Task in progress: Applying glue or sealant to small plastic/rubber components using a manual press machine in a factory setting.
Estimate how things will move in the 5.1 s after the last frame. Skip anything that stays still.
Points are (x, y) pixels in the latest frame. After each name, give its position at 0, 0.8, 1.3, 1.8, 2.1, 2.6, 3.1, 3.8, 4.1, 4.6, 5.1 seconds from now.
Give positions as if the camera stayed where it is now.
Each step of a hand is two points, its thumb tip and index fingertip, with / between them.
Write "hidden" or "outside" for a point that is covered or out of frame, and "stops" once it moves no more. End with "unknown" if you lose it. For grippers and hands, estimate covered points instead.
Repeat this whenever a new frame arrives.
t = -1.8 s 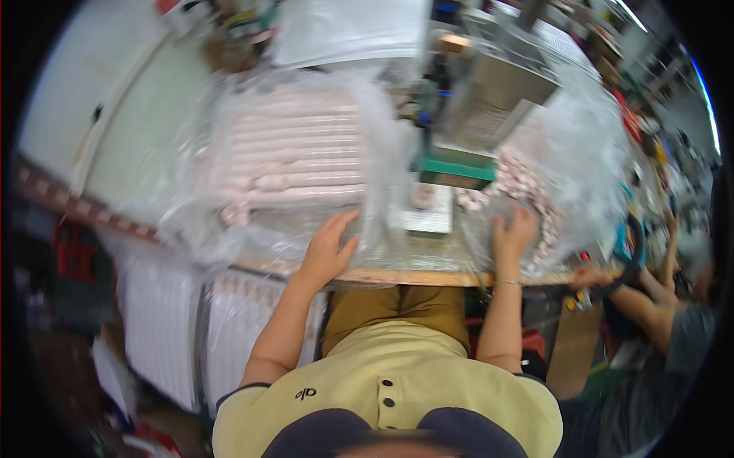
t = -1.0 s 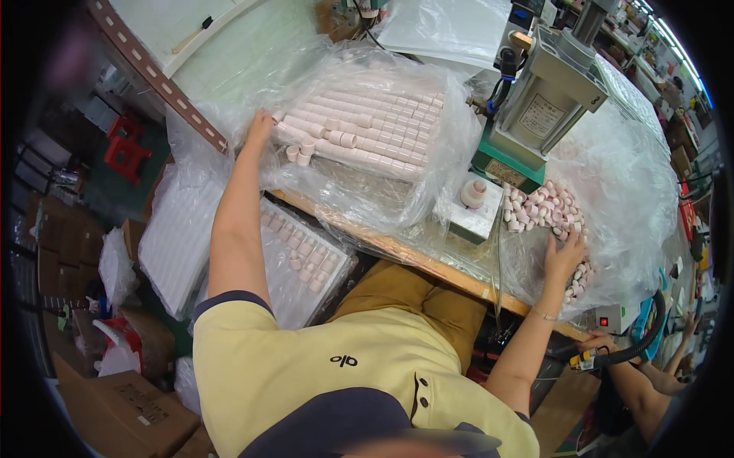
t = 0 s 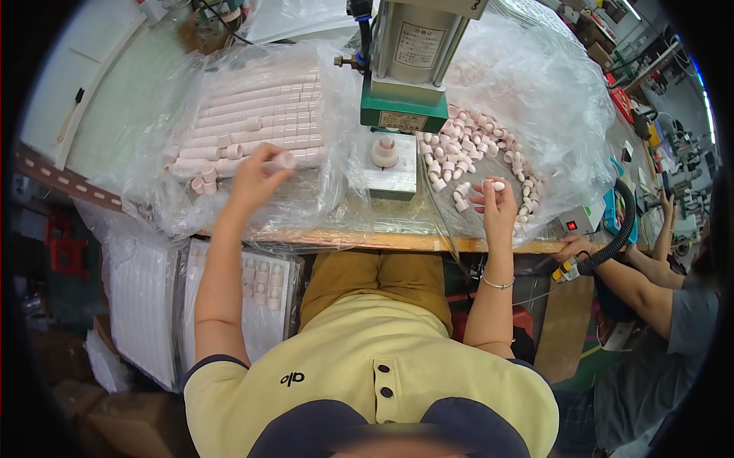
white foam tray of pink sleeves: (255, 126) (255, 126) (255, 126) (255, 126) (255, 126) (255, 126) (254, 129) (246, 139) (246, 139) (265, 132) (252, 136)
assembled pink dropper cap: (385, 149) (385, 149) (385, 149) (385, 142) (316, 158) (301, 171) (266, 182) (304, 188) hidden hidden hidden
pink plastic sleeve: (282, 161) (363, 197) (378, 198) (409, 154) (394, 149) (385, 153) stops
pink insert with white bulb: (497, 185) (380, 197) (397, 199) (425, 156) (397, 141) (388, 144) stops
left hand: (289, 173)/(281, 158) (357, 186)/(372, 194) (379, 211)/(378, 186) (393, 136)/(385, 132) (303, 131)/(319, 137) (296, 150)/(303, 154) (259, 160)/(264, 165) (307, 199)/(305, 183) (327, 192)/(328, 173) (200, 153)/(197, 140) (172, 154)/(168, 149)
right hand: (483, 187)/(486, 179) (384, 209)/(386, 189) (393, 210)/(393, 196) (411, 159)/(420, 144) (389, 151)/(398, 138) (309, 203)/(304, 176) (355, 125)/(348, 142) (391, 156)/(380, 158) (481, 191)/(485, 180) (406, 205)/(401, 195) (321, 170)/(306, 181)

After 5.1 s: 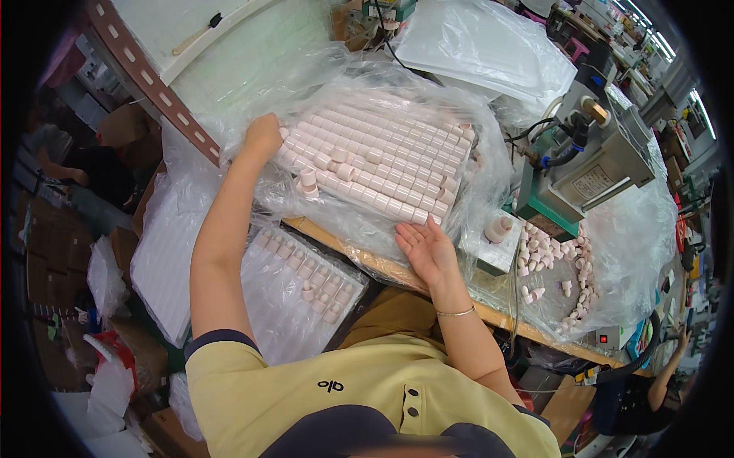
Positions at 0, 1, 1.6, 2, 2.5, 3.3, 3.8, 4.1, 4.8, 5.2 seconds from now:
white foam tray of pink sleeves: (378, 157) (376, 150) (375, 159) (383, 171) (387, 177) (383, 182) (378, 170) (376, 154) (391, 157) (394, 162)
left hand: (279, 132)/(277, 124) (292, 149)/(286, 154) (331, 204)/(335, 206) (411, 243)/(410, 243) (314, 180)/(312, 193) (325, 150)/(316, 154) (308, 164)/(296, 166) (317, 161)/(309, 167) (318, 149)/(321, 152) (335, 176)/(330, 176)
right hand: (430, 217)/(409, 219) (440, 187)/(428, 183) (457, 189)/(446, 181) (424, 228)/(399, 227) (420, 235)/(408, 230) (420, 248)/(432, 227) (416, 215)/(421, 191) (432, 150)/(428, 139) (412, 189)/(408, 184) (445, 170)/(439, 172)

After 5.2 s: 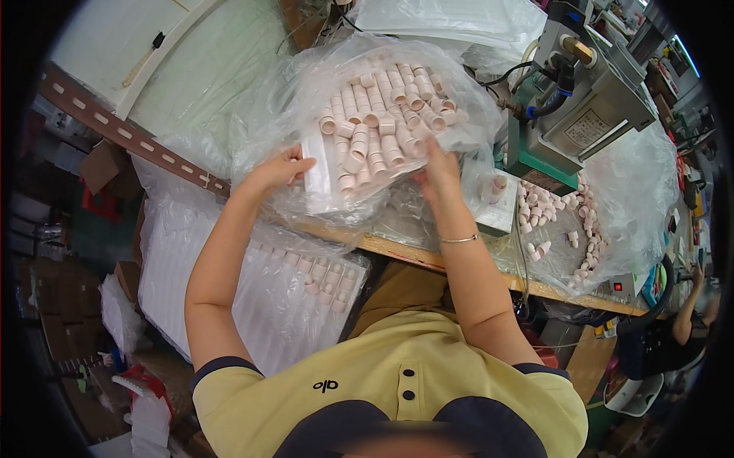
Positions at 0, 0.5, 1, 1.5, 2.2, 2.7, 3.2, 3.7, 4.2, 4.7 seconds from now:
white foam tray of pink sleeves: (373, 137) (370, 151) stops
assembled pink dropper cap: hidden (327, 228) (372, 241) hidden hidden hidden (476, 248) (472, 230) (472, 236) (471, 239)
pink plastic sleeve: hidden hidden hidden hidden (338, 193) (358, 197) (508, 235) (504, 238) (505, 243) (500, 246)
pink insert with white bulb: hidden hidden hidden hidden hidden (547, 251) (544, 243) (525, 247) (529, 253) (525, 258)
left hand: (315, 163)/(310, 164) (348, 210)/(349, 216) (385, 212)/(390, 237) (317, 161)/(306, 140) (328, 198)/(334, 184) (347, 216)/(355, 191) (498, 228)/(496, 231) (494, 230)/(497, 229) (496, 247)/(500, 232) (492, 246)/(491, 243)
right hand: (428, 136)/(421, 139) (454, 134)/(439, 136) (440, 105)/(448, 108) (419, 246)/(430, 217) (554, 250)/(556, 246) (547, 250)/(548, 237) (527, 245)/(537, 231) (503, 251)/(512, 234) (506, 256)/(516, 242) (504, 258)/(516, 247)

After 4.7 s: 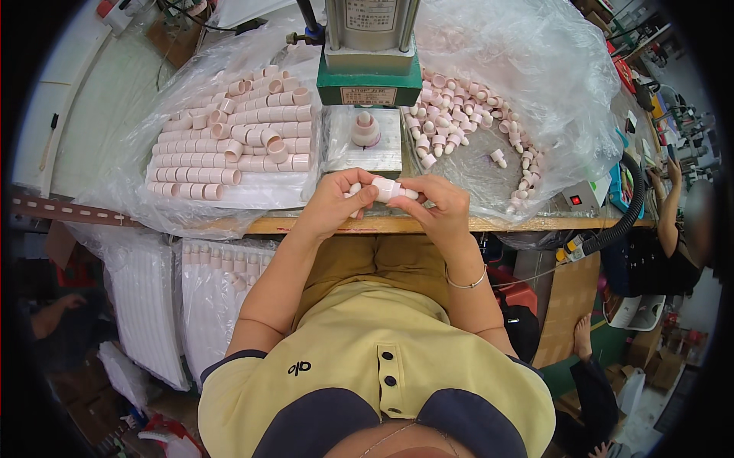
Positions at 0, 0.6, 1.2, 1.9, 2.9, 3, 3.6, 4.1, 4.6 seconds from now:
pink plastic sleeve: (366, 128) (366, 128) (340, 120) (239, 162) (314, 184) (323, 186) (344, 155) (313, 170) (401, 200)
pink insert with white bulb: (365, 118) (365, 118) (297, 136) (236, 158) (311, 175) (320, 177) (340, 147) (307, 159) (402, 189)
pink plastic sleeve: (382, 189) (384, 186) (372, 126) (364, 131) (364, 131) (364, 131) (364, 131) (343, 170) (423, 216)
pink insert with white bulb: (405, 194) (407, 191) (373, 116) (363, 120) (363, 120) (363, 120) (363, 120) (332, 157) (426, 203)
pink plastic sleeve: hidden hidden hidden hidden (344, 178) (351, 184) (397, 152) (369, 128) (362, 135)
pink insert with white bulb: hidden hidden hidden (491, 167) (360, 181) (365, 184) (417, 154) (366, 119) (362, 124)
left hand: (378, 191)/(381, 188) (384, 195)/(384, 181) (336, 107)/(337, 107) (259, 147)/(250, 145) (344, 191)/(343, 176) (349, 189)/(352, 185) (372, 152)/(352, 133) (345, 177)/(335, 165) (425, 223)/(411, 204)
right hand: (395, 201)/(404, 185) (397, 200)/(403, 182) (369, 126)/(373, 107) (483, 174)/(494, 155) (368, 188)/(361, 170) (368, 196)/(364, 174) (397, 163)/(404, 145) (366, 133)/(372, 112) (434, 192)/(429, 197)

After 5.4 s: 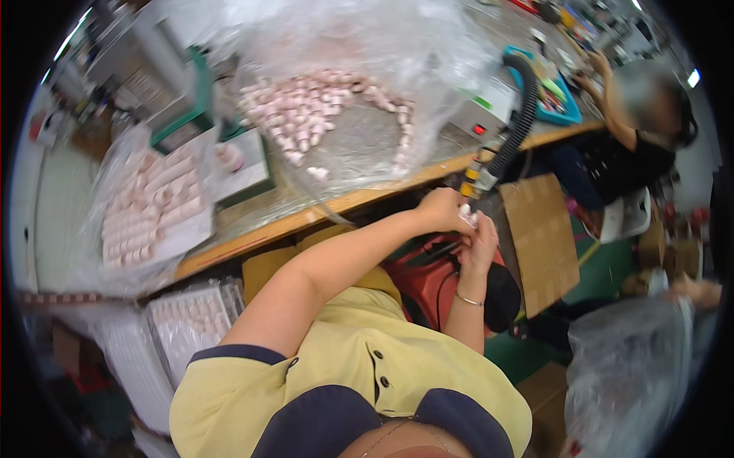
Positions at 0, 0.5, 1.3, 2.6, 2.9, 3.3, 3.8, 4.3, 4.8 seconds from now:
pink plastic sleeve: hidden hidden hidden hidden hidden (177, 196) (235, 203) (262, 200) (266, 181)
pink insert with white bulb: hidden hidden hidden hidden hidden (363, 146) (252, 192) (273, 194) (274, 174)
left hand: (472, 233)/(460, 217) (278, 324)/(265, 305) (196, 323)/(182, 316) (165, 303)/(155, 301) (171, 194)/(156, 183) (181, 206)/(172, 192) (231, 209)/(235, 189) (264, 206)/(266, 191) (259, 186)/(242, 164)
right hand: (483, 215)/(479, 220) (385, 197)/(384, 206) (254, 240)/(252, 241) (344, 120)/(346, 96) (351, 132)/(345, 110) (362, 150)/(371, 135) (266, 200)/(259, 175) (278, 204)/(275, 188) (271, 183)/(273, 175)

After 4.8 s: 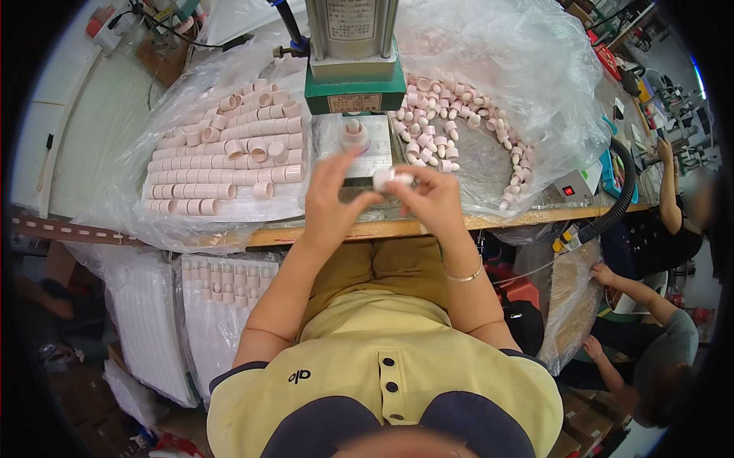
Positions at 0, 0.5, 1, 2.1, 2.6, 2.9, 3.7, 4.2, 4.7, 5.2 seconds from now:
pink plastic sleeve: (354, 136) (284, 154) hidden hidden hidden hidden hidden hidden (277, 147) hidden
pink insert with white bulb: (354, 126) (282, 144) hidden (339, 205) (354, 214) (353, 209) (350, 197) hidden hidden hidden
pink plastic sleeve: (384, 180) (360, 133) (354, 137) (354, 137) (354, 137) (354, 137) (354, 137) (314, 147) (274, 160) hidden
pink insert with white bulb: (403, 179) (353, 126) (353, 125) (353, 125) (353, 125) (353, 125) (353, 125) hidden hidden hidden
pink plastic sleeve: hidden hidden (265, 187) (360, 188) (377, 191) (378, 192) (393, 174) (398, 112) (388, 114) (389, 116)
pink insert with white bulb: hidden hidden (452, 165) (380, 190) (399, 195) (397, 196) (414, 170) (410, 107) (389, 99) (392, 98)
left hand: (377, 184)/(366, 155) (277, 129)/(283, 121) (266, 203)/(266, 185) (352, 173)/(363, 187) (372, 185)/(382, 189) (367, 186)/(374, 192) (380, 212)/(370, 184) (366, 117)/(361, 112) (257, 140)/(260, 130) (234, 192)/(233, 181)
right hand: (390, 185)/(390, 175) (354, 143)/(361, 118) (450, 178)/(456, 163) (379, 198)/(380, 179) (395, 206)/(400, 189) (388, 208)/(392, 190) (394, 189)/(392, 176) (387, 125)/(387, 111) (369, 127)/(369, 106) (460, 147)/(463, 131)

